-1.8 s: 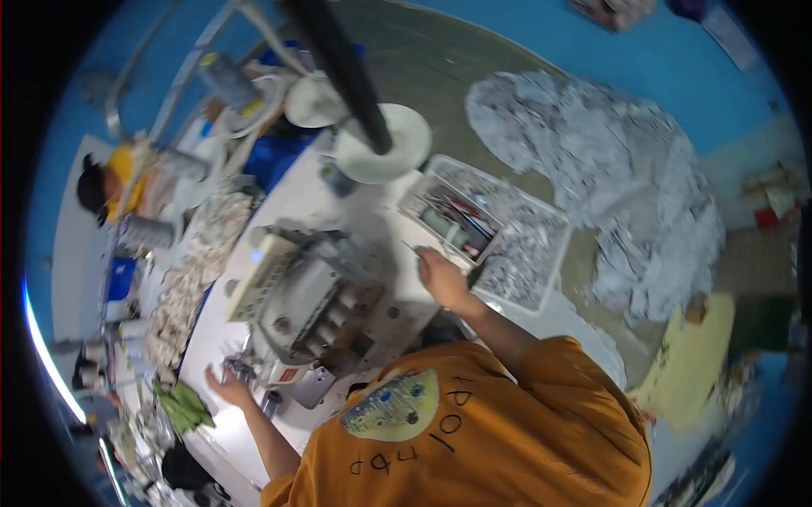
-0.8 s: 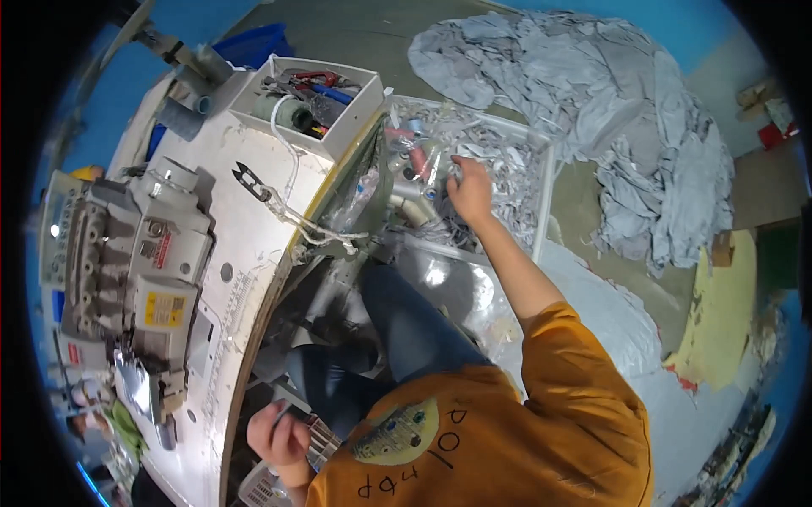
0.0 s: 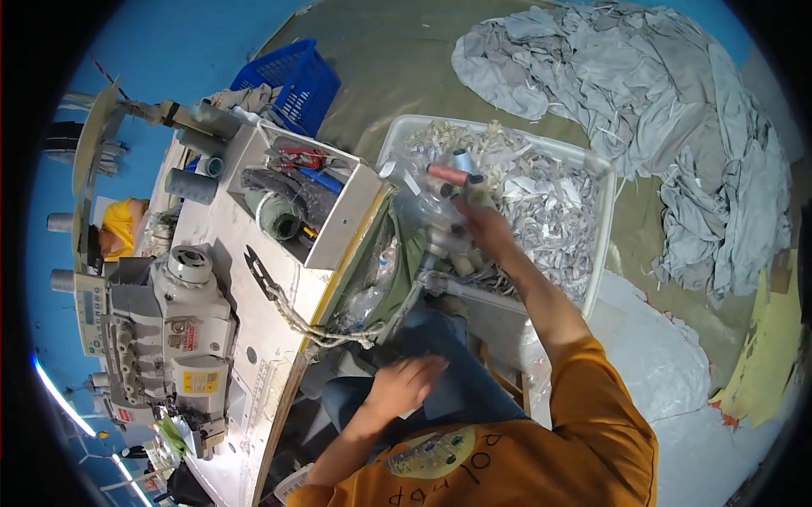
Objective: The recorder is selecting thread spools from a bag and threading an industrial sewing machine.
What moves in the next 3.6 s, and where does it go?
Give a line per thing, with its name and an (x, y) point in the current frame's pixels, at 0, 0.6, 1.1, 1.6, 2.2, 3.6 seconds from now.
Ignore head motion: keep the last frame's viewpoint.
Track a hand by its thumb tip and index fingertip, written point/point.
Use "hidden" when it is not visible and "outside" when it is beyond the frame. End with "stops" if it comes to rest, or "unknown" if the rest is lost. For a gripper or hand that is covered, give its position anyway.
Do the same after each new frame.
clear plastic bag of thread spools: (438, 209) (490, 233) (484, 245) (482, 259) (537, 287) (535, 261)
left hand: (431, 377)/(441, 362) (469, 265)/(440, 225) (479, 339)/(478, 337) (481, 339)/(482, 330) (446, 234)/(445, 238) (493, 205)/(501, 211)
right hand: (467, 220)/(463, 214) (543, 297)/(541, 292) (531, 289)/(537, 267) (522, 261)/(527, 250) (617, 261)/(618, 247) (559, 258)/(564, 235)

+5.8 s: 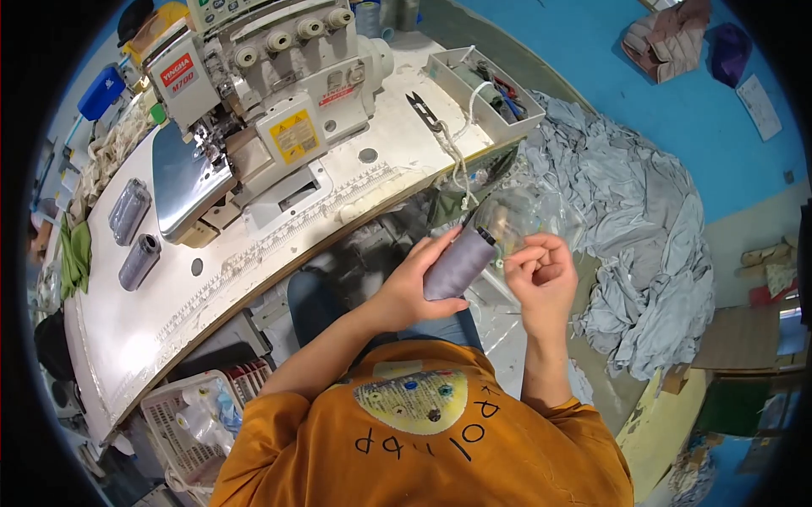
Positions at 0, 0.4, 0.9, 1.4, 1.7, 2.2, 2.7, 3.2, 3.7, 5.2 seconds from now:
large purple thread spool: (459, 264) (463, 267) (462, 267) (447, 247) (454, 289) (448, 302) (451, 293) (458, 304) (447, 279) (413, 146)
left hand: (463, 305)/(456, 228) (457, 296)/(453, 222) (452, 293)/(456, 226) (451, 283)/(432, 223) (446, 306)/(458, 255) (432, 327)/(453, 287) (431, 316)/(450, 276) (437, 326)/(452, 281) (422, 291)/(422, 255) unknown
right hand: (506, 262)/(525, 238) (477, 290)/(482, 282) (479, 283)/(488, 278) (503, 296)/(508, 291) (506, 272)/(496, 258) (490, 313)/(497, 298) (497, 315)/(506, 316) (466, 322)/(490, 257) (471, 290)/(469, 273) (443, 155)/(433, 123)

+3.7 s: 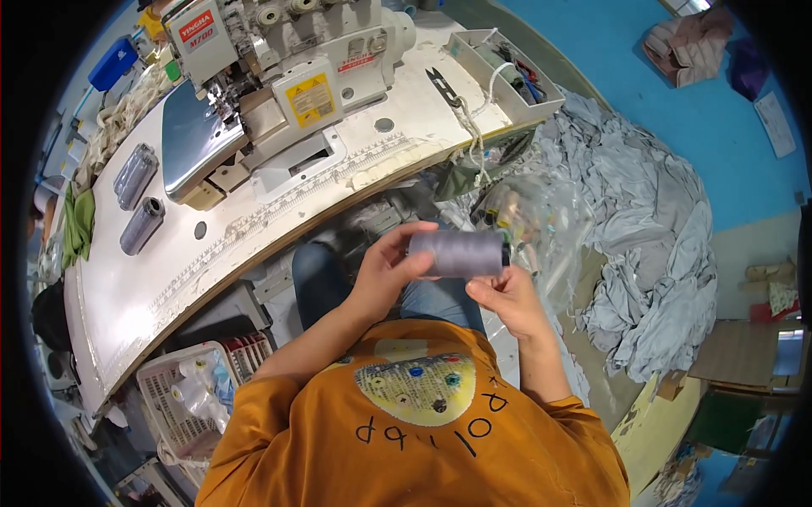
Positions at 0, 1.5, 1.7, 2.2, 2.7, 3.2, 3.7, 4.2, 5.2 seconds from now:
black thread snips on a white cord: (443, 87) (443, 87) (443, 87) outside hidden hidden hidden hidden hidden
large purple thread spool: (458, 253) (423, 111) (441, 114) (417, 96) stops
right hand: (482, 266)/(480, 249) (459, 131)/(450, 99) (451, 124)/(454, 110) (472, 11)/(480, 14) unknown

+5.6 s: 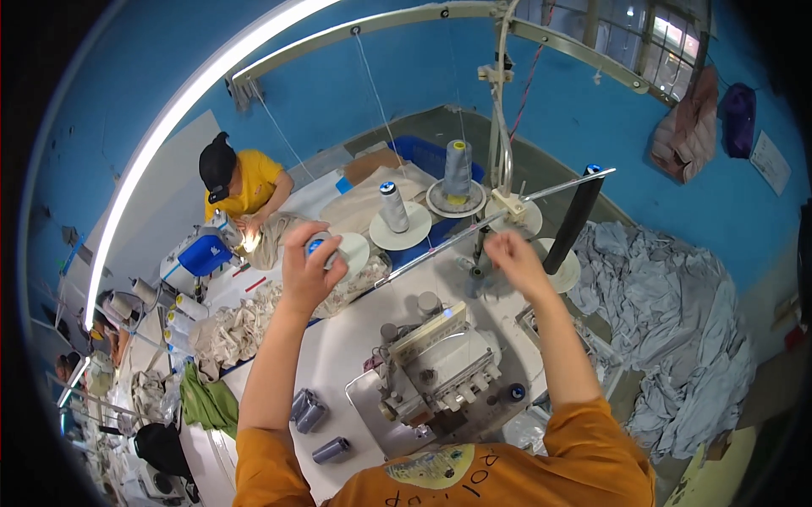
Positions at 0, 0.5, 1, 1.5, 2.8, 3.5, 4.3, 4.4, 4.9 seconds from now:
black thread snips on a white cord: (495, 231) (505, 325) hidden hidden (498, 327) stops
light gray thread spool with blue top: (321, 250) (316, 287) (312, 323) (310, 357) (491, 480) (545, 455) (583, 430) (584, 425) (580, 443)
thin light gray thread spool with blue top: (393, 207) (393, 207) (377, 181) (286, 303) (509, 475) (557, 460) (579, 444) (580, 439) (573, 456)
blue-gray thread cone with yellow core: (457, 171) (457, 171) (462, 172) (484, 143) (532, 499) (579, 469) (599, 441) (599, 437) (595, 452)
left hand: (336, 249)/(332, 233) (405, 211)/(390, 176) (394, 174)/(374, 164) (304, 293)/(290, 280) (512, 479)/(512, 464) (564, 435)/(566, 426) (593, 427)/(595, 414) (586, 419)/(591, 410) (595, 435)/(600, 424)
right hand: (485, 246)/(492, 246) (506, 328)/(511, 320) (454, 186)/(491, 156) (467, 135)/(491, 121) (528, 503)/(512, 486) (585, 462)/(565, 452) (605, 434)/(591, 427) (605, 430)/(593, 425) (603, 451)/(595, 437)

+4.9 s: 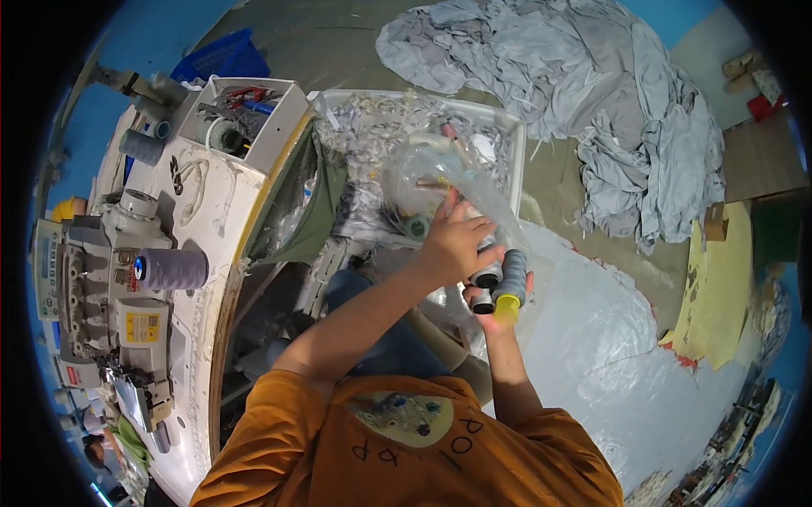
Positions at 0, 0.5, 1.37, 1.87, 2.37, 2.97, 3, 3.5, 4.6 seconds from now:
clear plastic bag of thread spools: (438, 190) (440, 191) (453, 192) (451, 194) (427, 207) (223, 392) stops
large purple thread spool: (173, 269) (173, 269) (173, 269) (173, 269) (173, 269) (173, 269) (173, 269) (196, 319) (198, 358)
light gray thread spool with blue top: (487, 270) (478, 228) hidden hidden hidden hidden hidden hidden hidden
thin light gray thread spool with blue top: (481, 299) (470, 265) hidden hidden hidden hidden hidden hidden hidden
blue-gray thread cone with yellow core: (510, 284) (496, 253) hidden hidden hidden hidden hidden hidden hidden
left hand: (494, 251)/(494, 224) (466, 226)/(467, 209) (431, 255)/(432, 260) (403, 265)/(412, 258) (390, 268)/(401, 253) (262, 420)/(252, 414) (260, 424)/(249, 419) (203, 407)/(154, 376) (185, 390)/(187, 351)
right hand: (536, 272)/(504, 252) (519, 240)/(483, 223) (517, 209)/(546, 214) (544, 185)/(541, 185) (546, 191)/(540, 191) (226, 273)/(214, 224) (191, 283)/(171, 230) (177, 317)/(187, 269) (243, 387)/(239, 382)

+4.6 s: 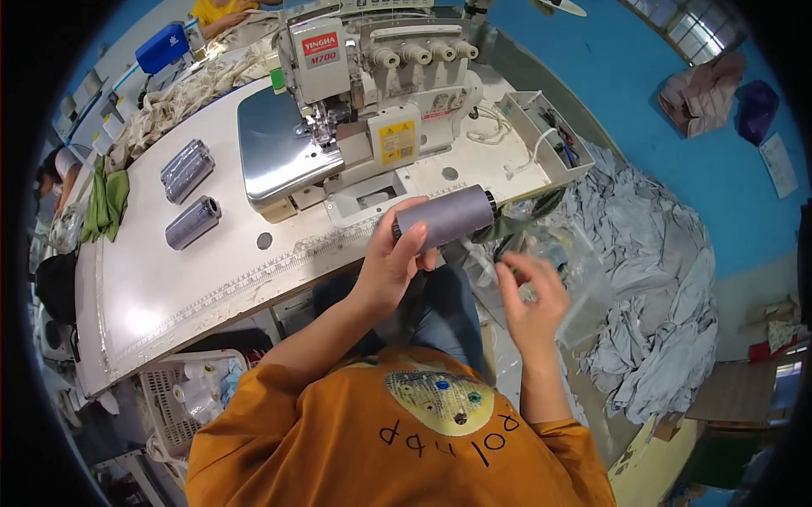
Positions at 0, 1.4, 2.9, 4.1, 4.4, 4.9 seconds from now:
large purple thread spool: (444, 218) (463, 247) (466, 279) (469, 273) (468, 272) (473, 283)
left hand: (419, 223)/(426, 203) (421, 230)/(468, 243) (455, 312)/(463, 256) (458, 307)/(459, 259) (459, 306)/(459, 262) (462, 315)/(466, 263)
right hand: (496, 268)/(503, 263) (537, 320)/(599, 219) (572, 275)/(584, 247) (499, 317)/(504, 317) (514, 330)/(524, 325) (516, 283)/(522, 280)

